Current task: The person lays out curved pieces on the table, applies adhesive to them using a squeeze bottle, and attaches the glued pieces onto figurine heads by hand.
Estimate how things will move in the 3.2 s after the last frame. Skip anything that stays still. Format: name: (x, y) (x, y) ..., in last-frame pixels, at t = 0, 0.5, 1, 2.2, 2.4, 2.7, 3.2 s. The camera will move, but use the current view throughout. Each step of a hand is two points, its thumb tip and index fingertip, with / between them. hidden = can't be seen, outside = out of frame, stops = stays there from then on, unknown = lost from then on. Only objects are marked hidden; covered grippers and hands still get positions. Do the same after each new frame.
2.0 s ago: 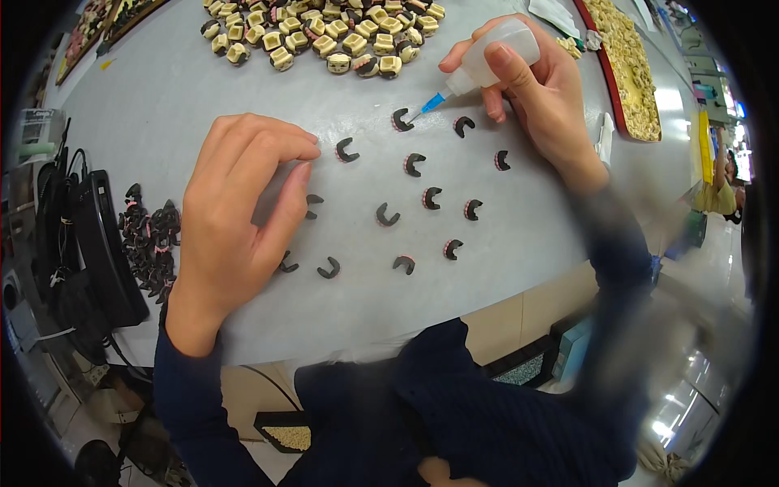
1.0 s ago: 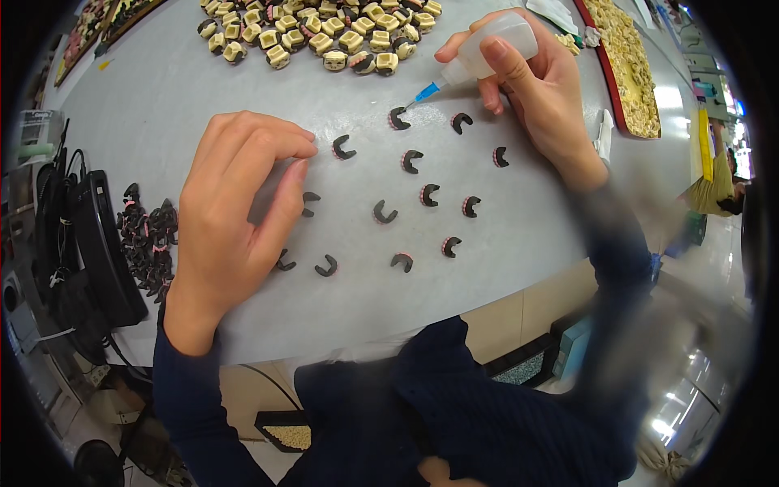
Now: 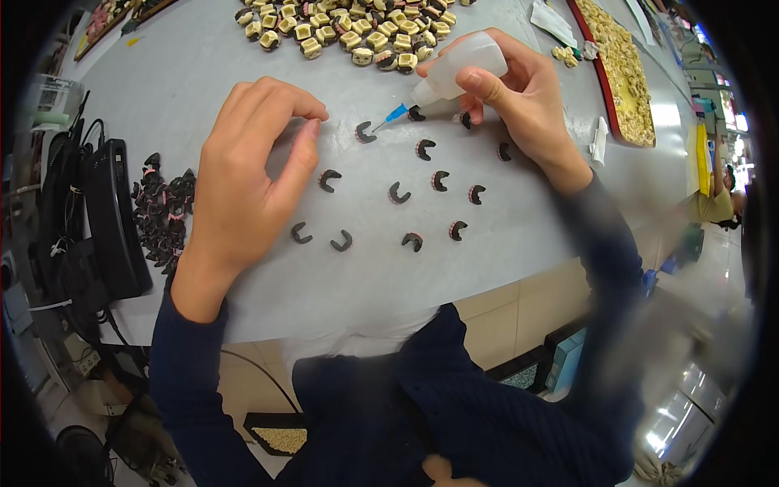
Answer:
translucent squeeze bottle with blue tip: (461, 67) (458, 72) (459, 68) (471, 108) stops
left hand: (302, 127)/(311, 119) (305, 130)/(309, 116) (308, 128)/(309, 116) (285, 119)/(297, 108) stops
right hand: (456, 74)/(445, 62) (455, 80)/(441, 64) (454, 77)/(442, 60) (467, 113)/(447, 101) (467, 113)/(446, 101) (471, 109)/(449, 96) (468, 110)/(447, 93)

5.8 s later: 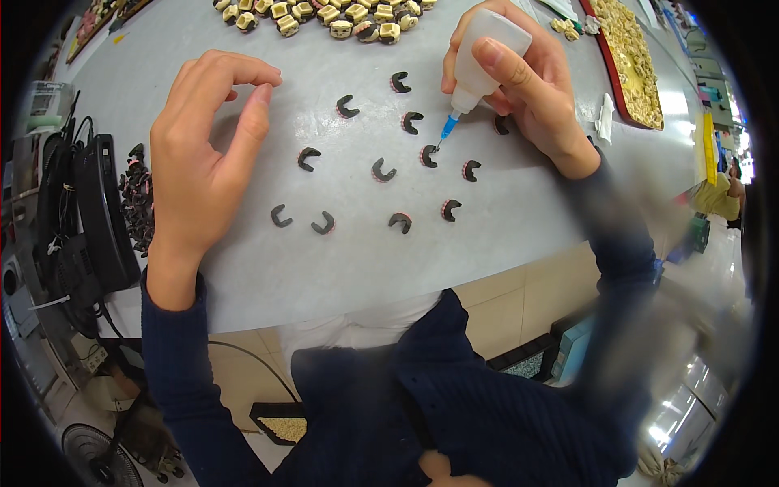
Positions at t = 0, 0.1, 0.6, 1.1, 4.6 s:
translucent squeeze bottle with blue tip: (487, 54) (485, 54) (532, 23) (516, 23) (578, 69)
right hand: (479, 41)/(470, 39) (478, 42)/(469, 39) (588, 31)/(555, 18) (545, 12)/(525, 14) (587, 45)/(573, 53)

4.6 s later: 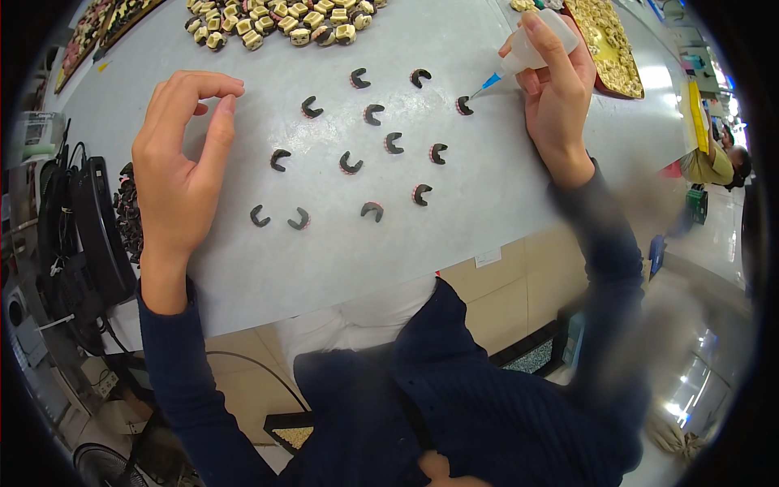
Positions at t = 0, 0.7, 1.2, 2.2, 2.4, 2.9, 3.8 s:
translucent squeeze bottle with blue tip: (537, 43) (527, 130) (505, 134) (494, 156) (484, 166) (477, 172) (499, 170)
left hand: (225, 105)/(231, 94) (230, 96)/(230, 86) (226, 93)/(228, 81) (230, 89)/(229, 81) (235, 85)/(235, 75) (231, 90)/(226, 82) (235, 86)/(230, 76)
right hand: (541, 17)/(529, 28) (549, 107)/(517, 100) (512, 117)/(489, 112) (515, 141)/(487, 127) (492, 152)/(473, 138) (478, 158)/(470, 143) (510, 155)/(493, 135)

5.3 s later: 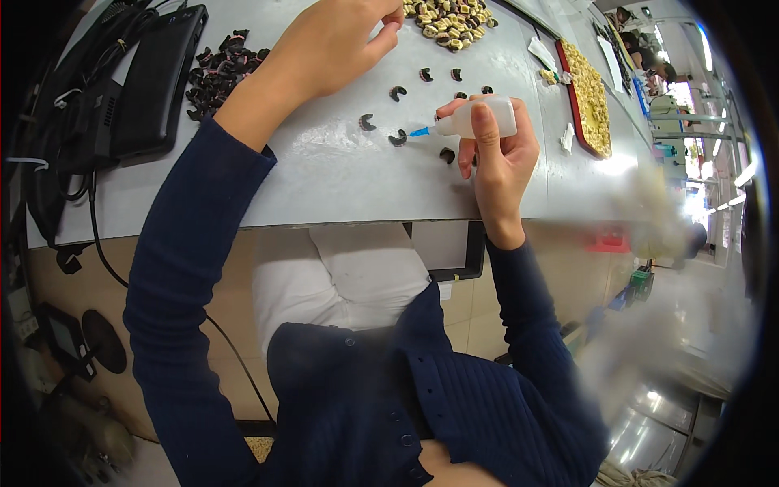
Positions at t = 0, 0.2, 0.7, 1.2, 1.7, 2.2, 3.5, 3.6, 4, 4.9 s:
translucent squeeze bottle with blue tip: (478, 118) (482, 117) (480, 118) (478, 119) (476, 114) (456, 110) (480, 102) (476, 100) (484, 107) (562, 125)
left hand: (396, 31)/(394, 22) (395, 29)/(391, 22) (395, 28)/(390, 21) (396, 29)/(392, 22) (395, 28)/(390, 21) (396, 29)/(391, 21) (394, 27)/(391, 20) (394, 26)/(391, 19) (394, 31)/(392, 22) (376, 50)/(374, 45)
right hand: (478, 104)/(477, 110) (482, 101)/(482, 106) (481, 102)/(480, 106) (476, 102)/(479, 107) (477, 97)/(474, 100) (457, 95)/(453, 95) (480, 85)/(479, 88) (476, 83)/(476, 86) (483, 87)/(481, 91) (545, 113)/(540, 112)

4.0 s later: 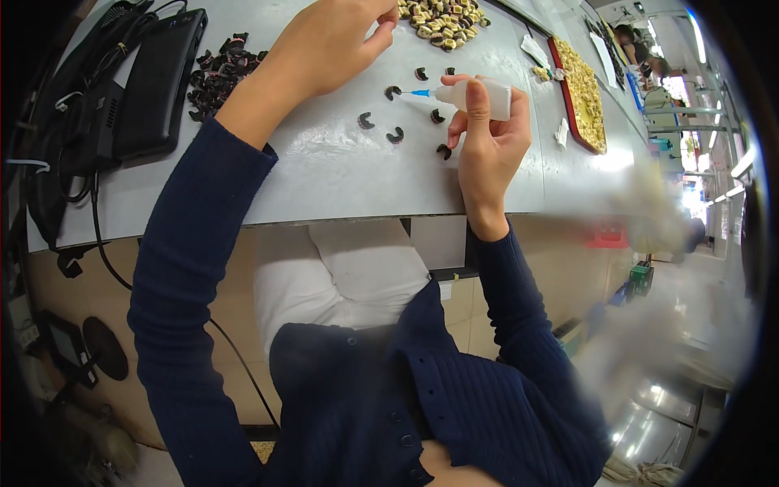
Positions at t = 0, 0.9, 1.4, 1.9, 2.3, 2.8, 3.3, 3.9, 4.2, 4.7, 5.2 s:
translucent squeeze bottle with blue tip: (477, 97) (558, 115) (537, 118) (530, 117) stops
black curved hair piece: (365, 121) (365, 121) (365, 121) (365, 121) (365, 121) (365, 121) (365, 121) (365, 121) (369, 112) (355, 133) (358, 123)
left hand: (389, 28)/(387, 20) (372, 47)/(370, 42) (350, 18)/(346, 18) (310, 34)/(299, 41) (325, 47)/(318, 52) (338, 87)/(342, 78) (366, 143)/(361, 110) (367, 154)/(354, 112) (365, 135)/(365, 94) (352, 144)/(330, 117) (355, 138)/(322, 108)
right hand: (477, 80)/(475, 85) (538, 104)/(534, 104) (503, 106)/(522, 102) (567, 98)/(579, 100) (536, 62)/(551, 63) (530, 84)/(536, 78) (574, 100)/(576, 98) (578, 99)/(580, 101) (582, 102)/(584, 103) (599, 119)/(607, 119) (471, 154)/(482, 130)

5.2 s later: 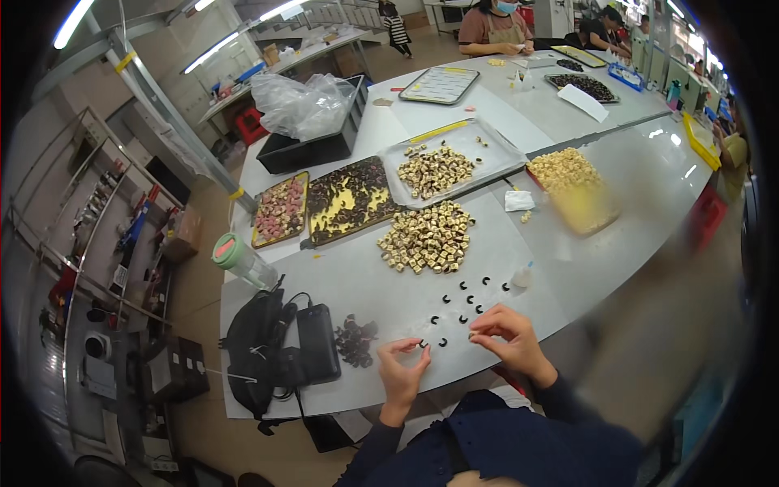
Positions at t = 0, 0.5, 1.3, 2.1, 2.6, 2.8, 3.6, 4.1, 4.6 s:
black curved hair piece: (424, 345) (422, 341) (403, 310) (411, 323) hidden hidden hidden (482, 349) (493, 351)
cream figurine head: (472, 335) (443, 326) (428, 285) (422, 315) (435, 338) (441, 355) (469, 354) (486, 351) (496, 354)
left hand: (428, 348)/(405, 343) (429, 350)/(392, 350) (413, 318)/(363, 325) (419, 329)/(377, 334) (435, 350)/(400, 351) (443, 364)/(412, 361) (463, 371)/(450, 361) stops
right hand: (477, 339)/(475, 326) (447, 331)/(445, 322) (431, 289)/(429, 267) (426, 315)/(420, 292) (439, 340)/(426, 327) (444, 354)/(430, 342) (473, 357)/(460, 351) (491, 349)/(475, 348) (497, 356)/(486, 353)

